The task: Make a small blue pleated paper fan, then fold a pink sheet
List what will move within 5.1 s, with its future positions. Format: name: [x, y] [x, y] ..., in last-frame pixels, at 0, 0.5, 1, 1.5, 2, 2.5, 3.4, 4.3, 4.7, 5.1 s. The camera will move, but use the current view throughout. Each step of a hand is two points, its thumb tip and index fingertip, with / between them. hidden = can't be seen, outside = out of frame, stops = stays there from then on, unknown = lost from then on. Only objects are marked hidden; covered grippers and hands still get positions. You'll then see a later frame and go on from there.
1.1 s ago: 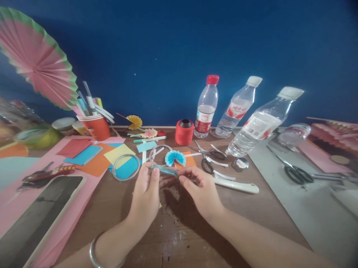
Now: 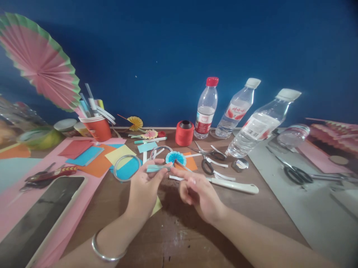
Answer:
light blue pleated paper strip: [158, 168] [161, 169] [180, 184] [178, 187] [169, 183] [169, 185] [164, 195] [162, 196] stops
left hand: [167, 168]/[163, 162] [165, 168]/[160, 161] [182, 187]/[181, 180] [179, 178]/[178, 179] [173, 174]/[172, 177] [173, 184]/[174, 183] [155, 189]/[159, 194] [151, 199]/[158, 202] [159, 193]/[160, 198] [156, 196]/[159, 200]
right hand: [188, 178]/[171, 170] [192, 166]/[189, 180] [183, 174]/[179, 173] [183, 174]/[181, 171] [192, 170]/[186, 170] [181, 179]/[178, 182] [179, 188]/[176, 191] [178, 194]/[177, 199] [178, 192]/[176, 196] [180, 192]/[177, 196]

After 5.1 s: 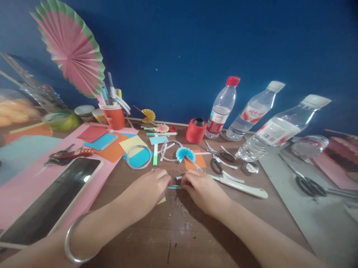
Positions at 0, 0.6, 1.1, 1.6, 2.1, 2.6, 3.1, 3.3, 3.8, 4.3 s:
light blue pleated paper strip: [175, 188] [176, 190] [175, 189] [173, 189] [172, 190] [174, 193] [181, 195] stops
thin white tape roll: [138, 156] [138, 156] [138, 156] [138, 156] [138, 156] [137, 157] [152, 159] [176, 169] [187, 162] [176, 169]
left hand: [165, 186]/[168, 190] [162, 198]/[166, 201] [150, 202]/[160, 204] [147, 205]/[162, 198] [152, 179]/[160, 180] [132, 164]/[137, 165] [152, 177]/[152, 179] [179, 185]/[178, 187] [180, 182]/[188, 177] [169, 162]/[171, 155]
right hand: [188, 185]/[185, 188] [187, 191]/[183, 195] [188, 191]/[194, 196] [184, 187]/[187, 193] [184, 191]/[183, 192] [181, 188]/[183, 193] [187, 182]/[180, 175] [188, 182]/[186, 161] [207, 160]/[201, 151] [194, 186]/[191, 181]

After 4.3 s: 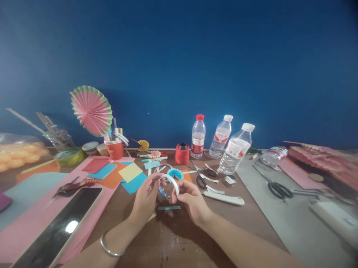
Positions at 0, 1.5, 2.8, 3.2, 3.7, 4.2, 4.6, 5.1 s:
thin white tape roll: [168, 188] [170, 196] [175, 187] [168, 184] [169, 186] [172, 201] [180, 195] [168, 188]
left hand: [160, 180]/[163, 175] [165, 192]/[170, 188] [163, 192]/[166, 192] [171, 196]/[171, 189] [172, 195]/[174, 188] [163, 191]/[170, 186] [177, 196]/[181, 200] [173, 194]/[177, 196]
right hand: [178, 196]/[176, 193] [176, 199]/[176, 208] [181, 191]/[178, 183] [176, 194]/[176, 184] [181, 189]/[176, 189] [186, 181]/[183, 185] [187, 184]/[183, 183] [186, 189]/[177, 187]

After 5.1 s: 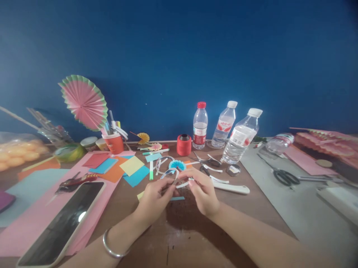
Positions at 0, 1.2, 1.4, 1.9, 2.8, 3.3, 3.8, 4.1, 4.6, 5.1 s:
light blue pleated paper strip: [175, 199] [170, 200] [168, 202] [171, 187] [170, 201] [174, 201] [177, 201] [171, 195] [166, 195] [175, 192]
thin white tape roll: [170, 180] [152, 172] stops
short piece of white tape: [182, 178] [164, 175] [163, 176] [166, 177] [172, 179] [174, 178] [180, 186] [175, 188] [174, 191] [176, 186]
left hand: [175, 186]/[180, 188] [158, 172]/[161, 176] [161, 177]/[163, 179] [172, 179]/[172, 179] [173, 183]/[171, 184] [176, 186]/[174, 186] [179, 189]/[176, 174] [172, 180]/[167, 178] [172, 182]/[174, 179] [174, 184]/[174, 176]
right hand: [189, 180]/[179, 179] [176, 198]/[164, 178] [179, 201]/[163, 181] [174, 186]/[180, 164] [180, 182]/[176, 177] [181, 177]/[182, 177] [185, 175]/[186, 179] [179, 181]/[182, 183] [174, 185]/[176, 191] [176, 183]/[178, 189]

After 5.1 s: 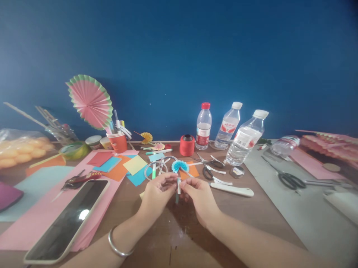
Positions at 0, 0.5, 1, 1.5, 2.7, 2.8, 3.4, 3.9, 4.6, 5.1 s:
left hand: [177, 184]/[177, 176] [178, 186]/[179, 178] [178, 186]/[179, 179] [176, 188]/[181, 182] [176, 179]/[172, 176] [174, 177]/[174, 174] [179, 184]/[174, 181] [176, 177]/[180, 179] [182, 187]/[181, 192] [182, 188]/[183, 189]
right hand: [180, 183]/[181, 189] [181, 183]/[182, 189] [181, 183]/[182, 189] [181, 182]/[183, 192] [174, 196]/[175, 203] [174, 194]/[175, 200] [174, 193]/[175, 200] [175, 190]/[176, 194] [182, 182]/[181, 187] [186, 178]/[186, 184]

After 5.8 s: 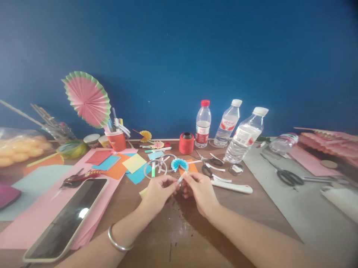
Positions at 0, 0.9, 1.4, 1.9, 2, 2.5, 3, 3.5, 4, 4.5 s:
light blue pleated paper strip: [179, 183] [176, 185] [177, 185] [177, 184] [177, 184] [177, 185] [173, 188] [177, 185] [178, 186] [175, 176]
short piece of white tape: [181, 178] hidden hidden hidden hidden hidden hidden hidden hidden [200, 161]
left hand: [179, 183]/[179, 187] [175, 186]/[177, 189] [174, 186]/[176, 189] [174, 185]/[176, 187] [174, 185]/[176, 187] [174, 186]/[177, 188] [173, 187]/[176, 191] [175, 188]/[177, 190] [175, 188]/[178, 191] [172, 180]/[172, 181]
right hand: [185, 173]/[184, 179] [182, 185]/[178, 186] [182, 185]/[180, 189] [181, 181]/[180, 187] [181, 180]/[179, 186] [181, 183]/[179, 186] [182, 186]/[179, 187] [182, 186]/[178, 187] [182, 187]/[179, 189] [202, 163]/[202, 166]

